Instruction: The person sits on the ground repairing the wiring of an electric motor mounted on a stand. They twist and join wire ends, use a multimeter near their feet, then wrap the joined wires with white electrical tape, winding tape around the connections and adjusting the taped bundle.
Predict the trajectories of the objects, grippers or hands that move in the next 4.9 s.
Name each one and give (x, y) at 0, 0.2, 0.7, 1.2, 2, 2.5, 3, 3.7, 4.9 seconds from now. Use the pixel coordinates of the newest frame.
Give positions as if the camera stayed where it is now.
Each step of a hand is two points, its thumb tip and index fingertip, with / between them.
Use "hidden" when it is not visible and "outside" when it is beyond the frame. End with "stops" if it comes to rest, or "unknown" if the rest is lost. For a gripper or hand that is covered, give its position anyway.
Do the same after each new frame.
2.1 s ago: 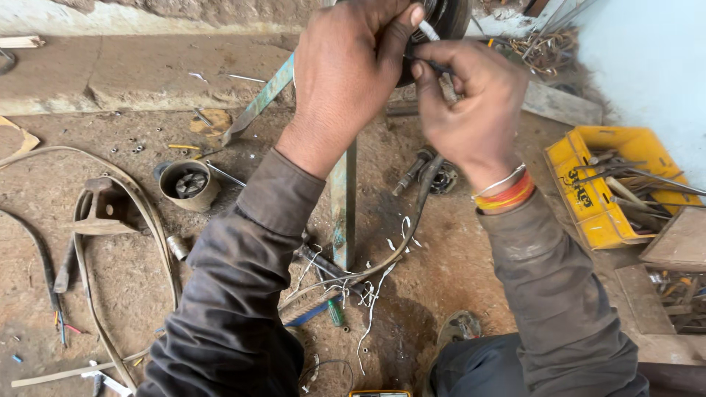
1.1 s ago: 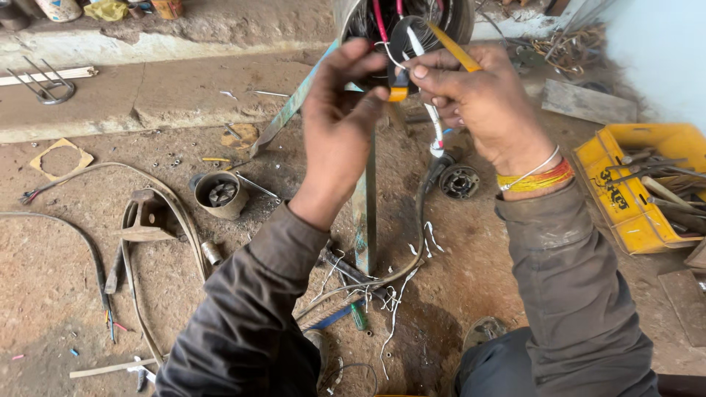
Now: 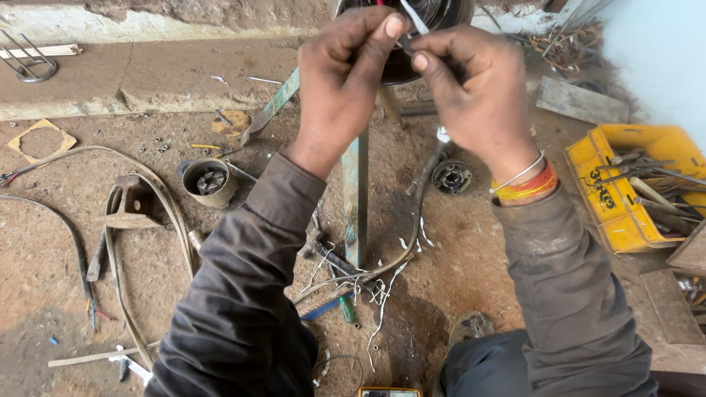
white electrical tape roll: hidden hidden hidden (314, 81) (314, 81) hidden hidden (460, 240) (443, 244)
black rubber tape strip with yellow backing: (406, 44) (389, 54) (353, 136) (362, 135) (312, 157) hidden hidden (272, 254) (272, 254)
grey power cable with spliced wire ends: (430, 165) (425, 181) (418, 175) (419, 180) (419, 188) (423, 189) (421, 183) stops
left hand: (397, 30)/(398, 25) (386, 4)/(382, 25) (352, 59)/(360, 55) (370, 143)/(372, 143) (320, 137)/(319, 134) (311, 110)/(290, 85) (287, 39)/(283, 28) (430, 245)/(447, 217) (420, 256)/(423, 239)
right hand: (419, 56)/(416, 48) (418, 68)/(410, 57) (422, 63)/(410, 56) (404, 43)/(407, 49) (428, 81)/(437, 91) (456, 93)/(452, 99) (520, 134)/(482, 144) (460, 253)/(459, 226) (427, 272)/(432, 258)

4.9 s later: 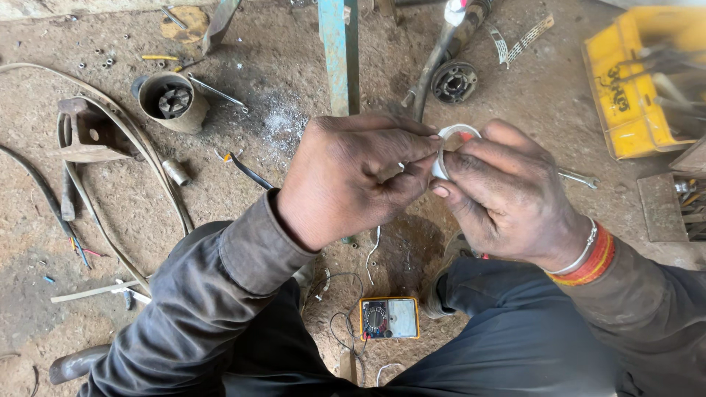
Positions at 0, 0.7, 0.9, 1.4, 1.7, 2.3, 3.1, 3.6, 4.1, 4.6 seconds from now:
white electrical tape roll: (455, 150) (449, 154) (448, 158) (444, 172) (441, 177) (440, 175) (440, 177) (440, 170) (455, 150) (454, 160)
left hand: (424, 167)/(429, 145) (422, 177)/(443, 127) (426, 179)/(445, 137) (417, 193)/(443, 151) (412, 197)/(440, 160) (418, 191)/(437, 160) (409, 196)/(436, 156) (423, 179)/(431, 156) (426, 171)/(430, 148) (416, 170)/(427, 154)
right hand: (431, 185)/(437, 169) (438, 196)/(438, 170) (442, 202)/(437, 169) (446, 213)/(443, 181) (439, 216)/(440, 190) (439, 215)/(438, 192) (442, 213)/(437, 182) (432, 205)/(434, 187) (432, 186)/(441, 162) (425, 195)/(445, 173)

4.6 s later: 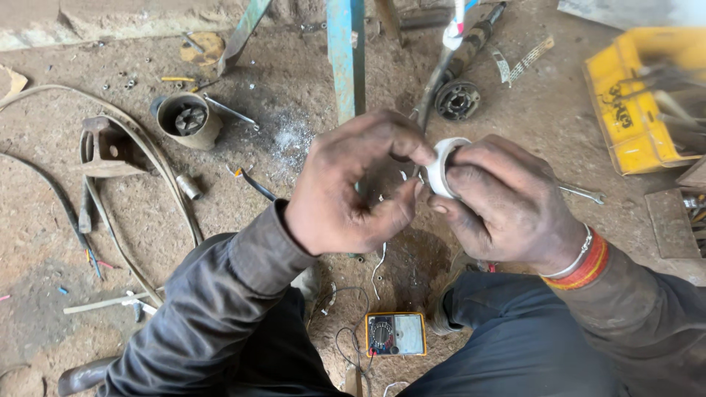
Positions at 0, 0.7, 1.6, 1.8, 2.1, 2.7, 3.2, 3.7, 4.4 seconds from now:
white electrical tape roll: (449, 167) (445, 185) (453, 177) (460, 173) (450, 186) (463, 200) (448, 78) (412, 64) outside
grey power cable with spliced wire ends: (434, 84) (434, 84) (434, 84) (434, 84) (434, 84) (434, 84) (435, 133) (442, 114) (431, 117)
left hand: (414, 178)/(424, 162) (416, 188)/(412, 169) (415, 197)/(434, 162) (430, 204)/(437, 175) (422, 200)/(417, 189) (406, 224)/(444, 202) (429, 80)/(439, 64) (398, 43)/(408, 25) (371, 25)/(383, 4)
right hand: (423, 203)/(442, 181) (424, 227)/(446, 198) (434, 220)/(447, 193) (435, 213)/(453, 190) (438, 228)/(452, 207) (478, 172)/(477, 204) outside (419, 7)/outside outside

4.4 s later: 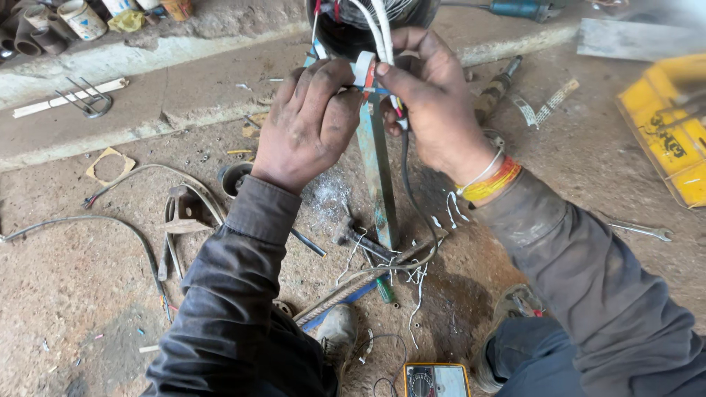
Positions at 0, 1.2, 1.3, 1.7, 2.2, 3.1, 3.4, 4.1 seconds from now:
white electrical tape roll: (365, 75) (390, 42) (390, 47) (368, 111) (384, 46) (397, 34) (444, 21) (392, 16)
grey power cable with spliced wire ends: (404, 168) (413, 167) (411, 166) (414, 167) (426, 174) (463, 187) (503, 187) (442, 156)
left hand: (350, 105)/(351, 91) (366, 78)/(345, 32) (360, 74)/(352, 31) (388, 114)/(381, 38) (374, 61)/outside (408, 67)/outside (501, 24)/outside (387, 53)/outside
right hand: (384, 73)/(388, 55) (400, 73)/(379, 67) (404, 78)/(381, 71) (402, 93)/(411, 72) (399, 80)/(399, 77) (413, 70)/(411, 63) (445, 55)/(443, 47) (420, 50)/(418, 51)

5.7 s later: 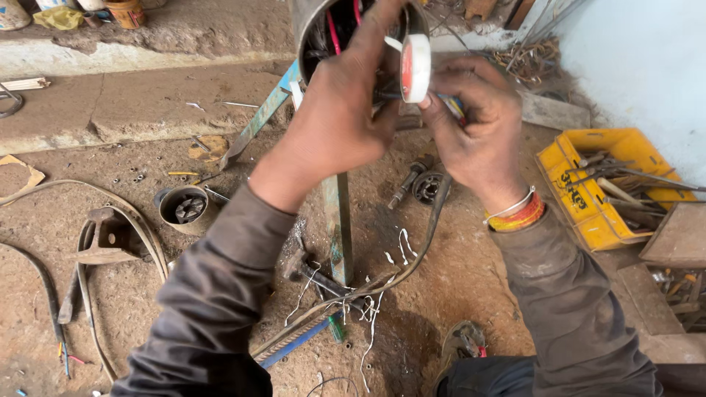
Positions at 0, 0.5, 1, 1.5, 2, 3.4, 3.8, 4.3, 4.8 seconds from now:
white electrical tape roll: (415, 68) (387, 136) (384, 79) (371, 135) (385, 79) (373, 96) (378, 121) (390, 97) (381, 102)
grey power cable with spliced wire ends: (439, 204) (433, 208) (427, 218) (437, 217) (435, 205) (430, 223) (430, 222) (432, 219) (433, 214)
left hand: (403, 102)/outside (397, 169)/(407, 122) (381, 106)/(363, 19) (385, 168)/(398, 114) (374, 90)/(355, 7) (400, 135)/(389, 74) (382, 152)/(378, 97) (395, 144)/(390, 79) (376, 130)/(380, 62)
right hand: (424, 96)/(423, 88) (405, 111)/(408, 100) (400, 124)/(410, 111) (411, 116)/(408, 102) (399, 113)/(403, 105) (394, 119)/(409, 123) (396, 122)/(396, 117) (402, 122)/(408, 120) (401, 121)/(401, 119)

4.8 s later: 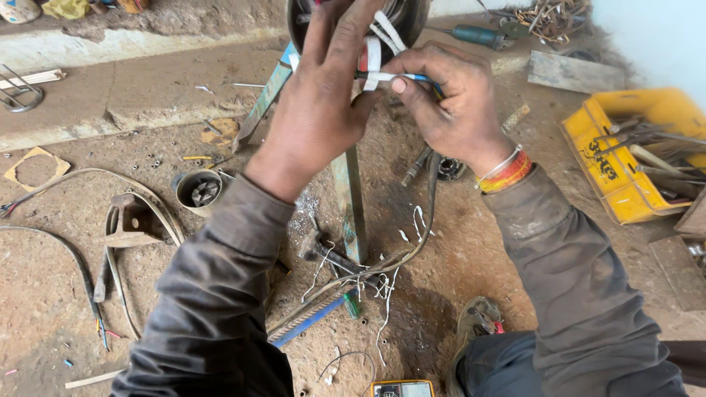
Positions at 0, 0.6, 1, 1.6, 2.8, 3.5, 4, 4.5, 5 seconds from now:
white electrical tape roll: (370, 60) (375, 71) (381, 44) (379, 67) (366, 105) (367, 42) (377, 89) (398, 28) (374, 79)
grey power cable with spliced wire ends: (432, 182) (445, 170) (437, 175) (441, 170) (435, 174) (442, 174) (441, 173) (442, 160) (432, 154)
left hand: (368, 93)/(362, 11) (401, 106)/(400, 36) (384, 85)/(365, 8) (400, 113)/(398, 39) (378, 144)/(394, 76) (386, 97)/(387, 20) (377, 110)/(383, 12) (391, 67)/outside (378, 118)/(392, 56)
right hand: (395, 82)/(394, 79) (419, 65)/(411, 57) (411, 69)/(402, 63) (414, 73)/(407, 65) (397, 77)/(387, 70) (393, 104)/(387, 72) (398, 80)/(393, 71) (422, 67)/(415, 57) (412, 54)/(410, 55)

